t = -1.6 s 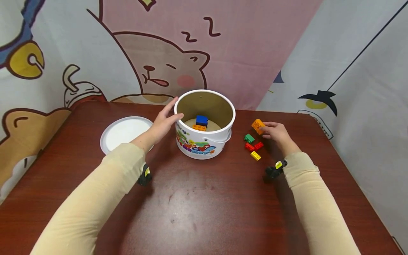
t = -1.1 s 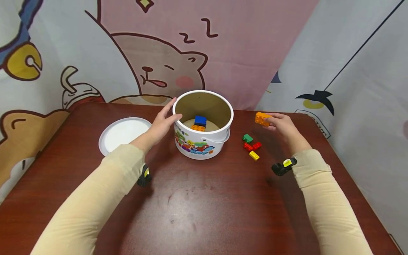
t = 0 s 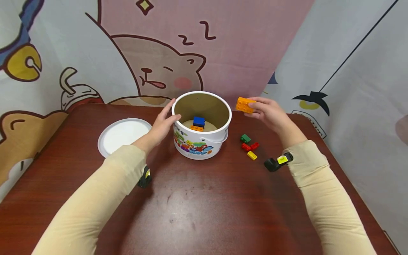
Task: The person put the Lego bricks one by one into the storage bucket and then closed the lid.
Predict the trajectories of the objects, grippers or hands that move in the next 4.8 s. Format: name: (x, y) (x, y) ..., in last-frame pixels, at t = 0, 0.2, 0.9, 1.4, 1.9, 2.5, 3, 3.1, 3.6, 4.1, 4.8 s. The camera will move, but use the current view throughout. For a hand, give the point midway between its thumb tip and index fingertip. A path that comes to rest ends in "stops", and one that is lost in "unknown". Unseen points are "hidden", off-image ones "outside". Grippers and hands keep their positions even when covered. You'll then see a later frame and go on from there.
large orange Lego brick: (245, 106) (239, 104) (215, 110) hidden hidden hidden hidden hidden hidden hidden hidden
red Lego brick: (254, 147) (254, 147) (254, 147) (254, 147) (254, 147) (254, 147) (253, 145) (255, 144) (259, 133) (258, 120) (242, 99)
right hand: (251, 102) (245, 100) (225, 105) (234, 105) (258, 127) (259, 144) (259, 146) (260, 145) (266, 133) (265, 119) (248, 97)

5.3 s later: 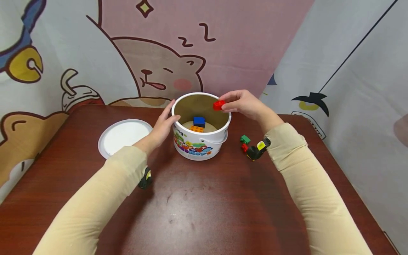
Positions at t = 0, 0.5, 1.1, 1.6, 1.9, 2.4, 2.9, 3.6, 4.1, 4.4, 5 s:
green Lego brick: (245, 140) (245, 140) (245, 140) (245, 140) (243, 139) (243, 139) (240, 141) (243, 137) (248, 129) (251, 125) (249, 111)
right hand: (225, 104) (228, 102) (251, 121) (252, 136) (249, 138) (248, 138) (246, 140) (248, 136) (254, 128) (257, 122) (256, 108)

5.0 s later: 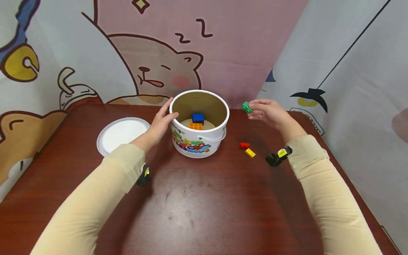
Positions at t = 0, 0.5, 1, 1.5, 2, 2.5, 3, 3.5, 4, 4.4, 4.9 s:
green Lego brick: (247, 108) (237, 104) (220, 105) hidden hidden hidden hidden hidden hidden hidden hidden
narrow red Lego brick: (245, 145) (245, 145) (245, 145) (245, 145) (245, 145) (244, 145) (243, 141) (247, 134) (250, 121) (249, 112) (240, 103)
right hand: (254, 105) (244, 100) (227, 101) (242, 104) (252, 133) (249, 143) (249, 141) (253, 134) (256, 120) (255, 110) (246, 101)

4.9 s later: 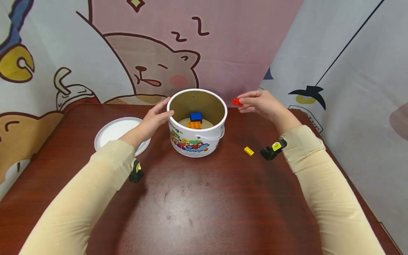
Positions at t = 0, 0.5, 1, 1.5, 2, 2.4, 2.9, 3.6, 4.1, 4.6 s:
narrow red Lego brick: (237, 102) (218, 100) hidden hidden hidden hidden hidden hidden hidden hidden
yellow Lego brick: (249, 151) (249, 151) (249, 151) (249, 151) (249, 151) (248, 151) (248, 149) (250, 131) (248, 115) (240, 102)
right hand: (243, 100) (223, 97) (218, 97) (246, 111) (256, 142) (255, 151) (254, 150) (256, 131) (255, 115) (246, 102)

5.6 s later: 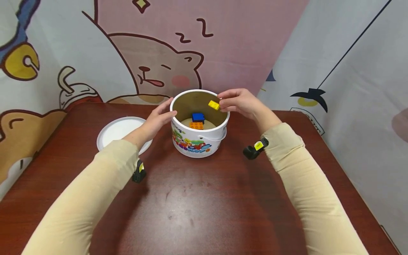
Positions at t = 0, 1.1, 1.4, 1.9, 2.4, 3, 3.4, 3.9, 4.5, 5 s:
round white bucket lid: (124, 136) (124, 136) (124, 136) (124, 136) (124, 136) (122, 140) (117, 135) (111, 126) (106, 113) (131, 103)
left hand: (178, 105) (129, 92) (114, 96) (102, 109) (97, 125) (100, 128) (94, 123) (90, 113) (86, 95) (105, 86)
right hand: (223, 99) (183, 83) (159, 86) (146, 110) (153, 125) (151, 130) (151, 130) (149, 120) (147, 106) (173, 98)

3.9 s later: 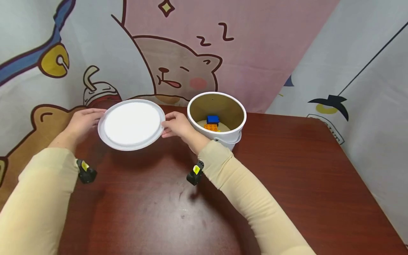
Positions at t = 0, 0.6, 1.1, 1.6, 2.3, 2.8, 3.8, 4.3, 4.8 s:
round white bucket lid: (132, 125) (129, 112) (154, 103) (180, 102) (216, 98) (222, 81) (218, 95) (218, 93) (218, 102)
left hand: (112, 111) (111, 94) (130, 86) (155, 87) (187, 90) (189, 81) (192, 90) (199, 97) (199, 104)
right hand: (167, 120) (167, 106) (193, 100) (218, 96) (254, 96) (255, 91) (252, 92) (254, 92) (253, 100)

